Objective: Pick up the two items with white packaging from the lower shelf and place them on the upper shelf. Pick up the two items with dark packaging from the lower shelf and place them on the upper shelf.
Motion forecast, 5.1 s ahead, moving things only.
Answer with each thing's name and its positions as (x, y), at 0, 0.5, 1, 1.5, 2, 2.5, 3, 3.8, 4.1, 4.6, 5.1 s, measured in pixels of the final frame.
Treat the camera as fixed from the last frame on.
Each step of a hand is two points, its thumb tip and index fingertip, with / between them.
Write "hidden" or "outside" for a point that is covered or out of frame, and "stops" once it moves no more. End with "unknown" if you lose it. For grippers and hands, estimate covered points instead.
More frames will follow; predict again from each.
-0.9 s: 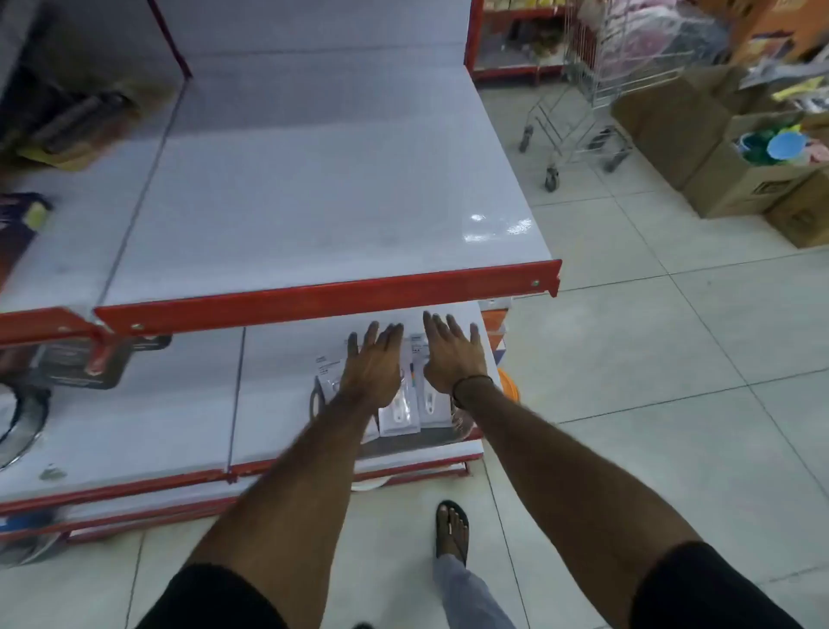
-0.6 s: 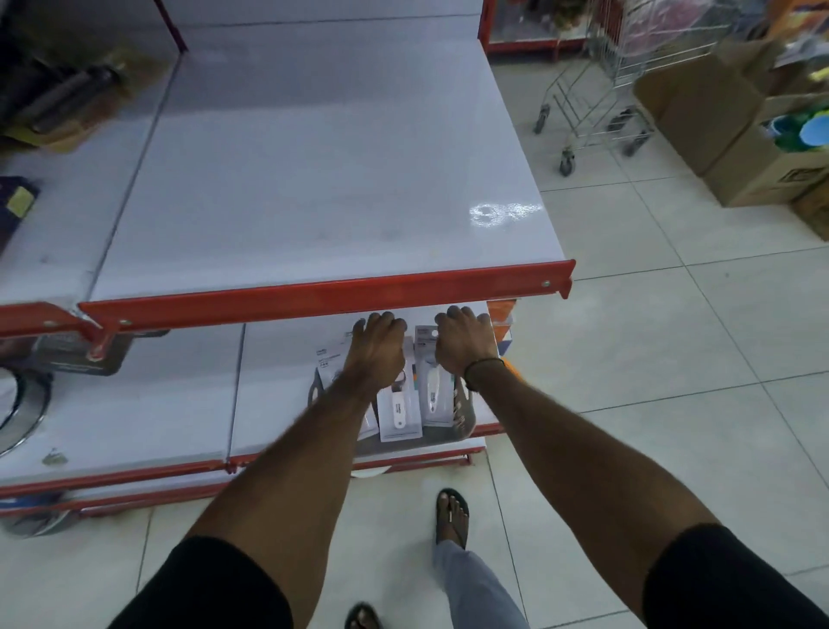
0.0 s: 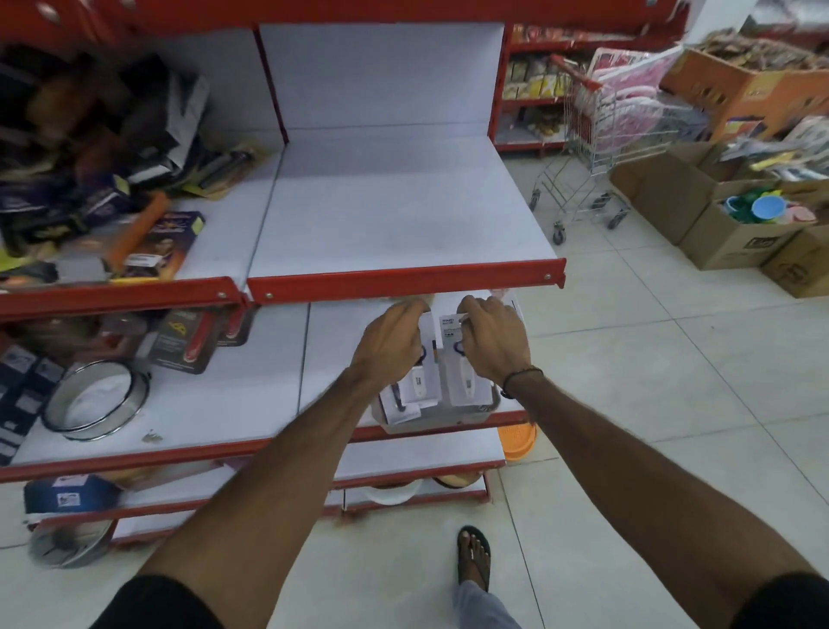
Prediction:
white-handled opener in blister pack: (418, 376) (337, 229) stops
white-handled opener in blister pack: (464, 367) (407, 225) (383, 236) (383, 245) (383, 245) (383, 245) (383, 245) (383, 245) (383, 245) (383, 245) (342, 246)
dark-handled opener in blister pack: (395, 403) (395, 403) (395, 403) (395, 403) (395, 403) (395, 403) (398, 381) (416, 215) (417, 228) (416, 247) (390, 245)
dark-handled opener in blister pack: hidden (415, 375) (415, 375) (415, 375) (415, 375) (415, 375) (423, 368) (465, 189) (461, 186) (446, 210) (446, 210)
left hand: (411, 325)/(424, 307) (313, 172)/(335, 169) (330, 194)/(340, 199) (325, 226)/(325, 215) (388, 363)/(387, 359) (385, 370)/(379, 342) (390, 349)/(393, 339) (413, 144)/(413, 157) (409, 173)/(410, 187) (375, 204)/(377, 194) (342, 265)/(343, 241)
right hand: (469, 317)/(466, 316) (413, 147)/(411, 165) (386, 178)/(388, 192) (389, 198)/(387, 193) (410, 346)/(415, 346) (413, 360)/(407, 329) (427, 338)/(423, 332) (471, 128)/(468, 151) (457, 158)/(460, 178) (439, 193)/(439, 190) (377, 263)/(377, 232)

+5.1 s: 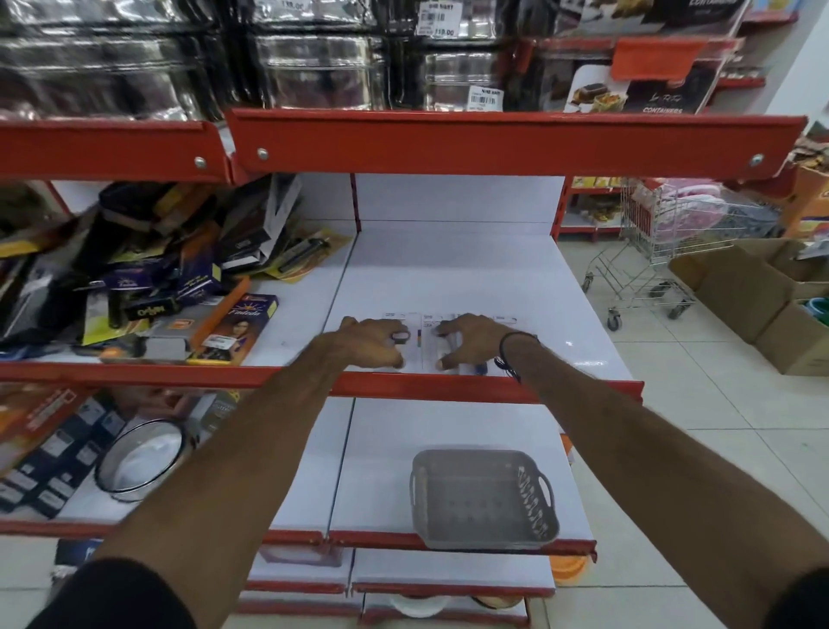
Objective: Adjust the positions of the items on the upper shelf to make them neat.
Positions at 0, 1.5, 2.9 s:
white-handled opener in blister pack: (404, 345) (444, 347) (446, 347)
dark-handled opener in blister pack: (451, 345) (490, 349) (485, 349)
dark-handled opener in blister pack: (499, 345) (499, 345) (546, 347)
left hand: (403, 364)/(405, 337) (445, 365)/(445, 329) (471, 365)/(469, 332)
right hand: (438, 366)/(438, 331) (487, 370)/(478, 327) (533, 371)/(517, 326)

